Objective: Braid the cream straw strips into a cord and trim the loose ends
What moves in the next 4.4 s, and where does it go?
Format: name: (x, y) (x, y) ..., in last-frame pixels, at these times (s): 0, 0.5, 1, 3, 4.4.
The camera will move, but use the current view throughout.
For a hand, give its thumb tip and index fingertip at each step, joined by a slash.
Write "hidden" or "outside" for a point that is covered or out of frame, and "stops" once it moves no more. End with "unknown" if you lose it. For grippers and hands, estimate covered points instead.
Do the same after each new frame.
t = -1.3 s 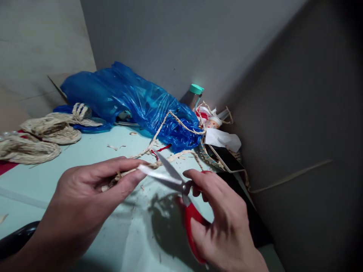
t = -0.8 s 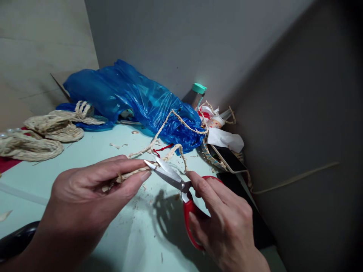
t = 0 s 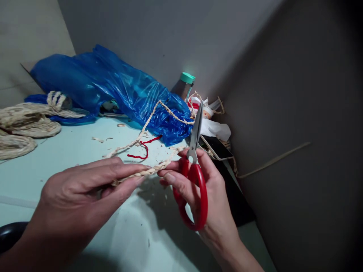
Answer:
red-handled scissors: (192, 159) (197, 156) (203, 155) (205, 153) (168, 171)
braided cream straw cord: (152, 171) (158, 181) (160, 183) (164, 172) (152, 140)
left hand: (139, 175)/(147, 166) (144, 183)/(154, 177) (145, 185)/(153, 181) (147, 185)/(145, 183) (143, 157)/(150, 157)
right hand: (165, 175)/(184, 156) (167, 174)/(182, 152) (170, 174)/(189, 149) (176, 168)/(192, 149) (180, 186)/(166, 170)

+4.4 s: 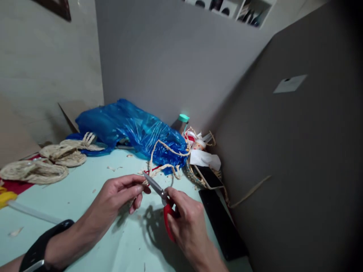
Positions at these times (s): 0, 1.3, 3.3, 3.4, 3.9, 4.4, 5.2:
red-handled scissors: (165, 196) (221, 128) (208, 144) (207, 143) (199, 142) (227, 139) (227, 131)
braided cream straw cord: (154, 172) (191, 141) (166, 119) (168, 121) (167, 124) (172, 125) (193, 137)
left hand: (148, 185)/(152, 185) (181, 150)/(193, 143) (156, 140)/(151, 120) (158, 142)/(154, 122) (154, 143)/(155, 123) (162, 143)/(165, 127) unknown
right hand: (173, 210)/(163, 196) (200, 130)/(216, 123) (214, 161)/(208, 133) (213, 163)/(208, 129) (215, 149)/(202, 133) (207, 143)/(212, 132) (198, 141)/(213, 130)

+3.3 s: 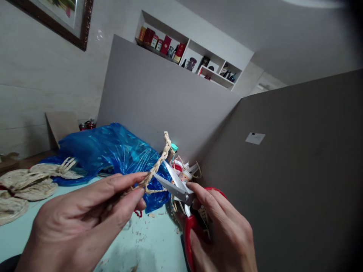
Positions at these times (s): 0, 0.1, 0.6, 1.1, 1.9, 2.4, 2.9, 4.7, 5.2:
red-handled scissors: (187, 198) (186, 197) (180, 194) (204, 195) (203, 187) (173, 194) (169, 194) (223, 192) (232, 190)
braided cream straw cord: (152, 172) (153, 175) (153, 176) (157, 177) (174, 191) (156, 171) (159, 174) (184, 212) (184, 209)
left hand: (140, 192)/(138, 174) (141, 195)/(140, 177) (137, 194)/(141, 178) (145, 194)/(150, 180) unknown
right hand: (192, 217)/(187, 188) (191, 219)/(187, 185) (194, 203)/(183, 185) (186, 195)/(191, 185) (178, 196)/(193, 184) (166, 211)/(174, 189) (176, 201)/(171, 186) (195, 204)/(202, 188) (205, 197)/(208, 183)

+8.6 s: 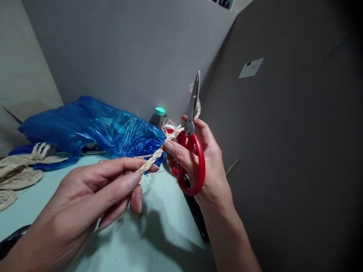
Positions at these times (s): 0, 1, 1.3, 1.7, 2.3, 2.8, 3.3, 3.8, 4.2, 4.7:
red-handled scissors: (190, 130) (184, 133) (195, 128) (204, 127) (212, 126) (155, 150) (152, 155) (163, 152) (154, 160) (153, 158)
braided cream straw cord: (152, 159) (152, 157) (154, 159) (155, 160) (157, 164) (119, 133) (118, 140) (121, 144) (116, 141) (123, 140)
right hand: (162, 139)/(183, 120) (159, 145)/(179, 121) (169, 141)/(190, 116) (179, 135)/(198, 120) (188, 130)/(205, 120) (151, 169)/(151, 142) (164, 168)/(150, 147) (167, 165)/(156, 148) (168, 170)/(152, 150) (172, 160)/(156, 151)

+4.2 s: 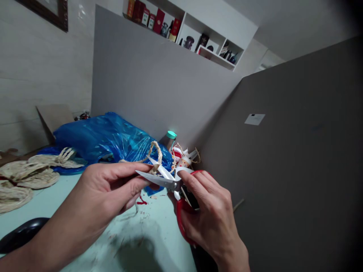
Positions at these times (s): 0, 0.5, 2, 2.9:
left hand: (154, 178)/(161, 176) (154, 180)/(156, 183) (152, 170)/(157, 171) (159, 175)/(161, 174)
right hand: (186, 198)/(175, 177) (191, 189)/(178, 178) (184, 188)/(176, 176) (184, 187)/(176, 179)

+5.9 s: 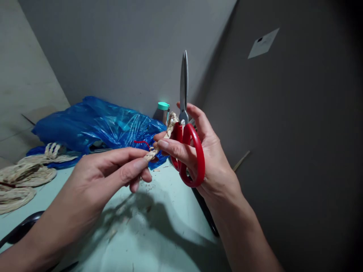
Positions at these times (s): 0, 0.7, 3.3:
red-handled scissors: (184, 119) (182, 121) (159, 153)
braided cream straw cord: (153, 153) (153, 154) (120, 143)
left hand: (143, 163)/(146, 162) (143, 165)/(146, 157) (114, 154)/(124, 138)
right hand: (157, 134)/(180, 108) (155, 135)/(181, 110) (172, 166)/(155, 137)

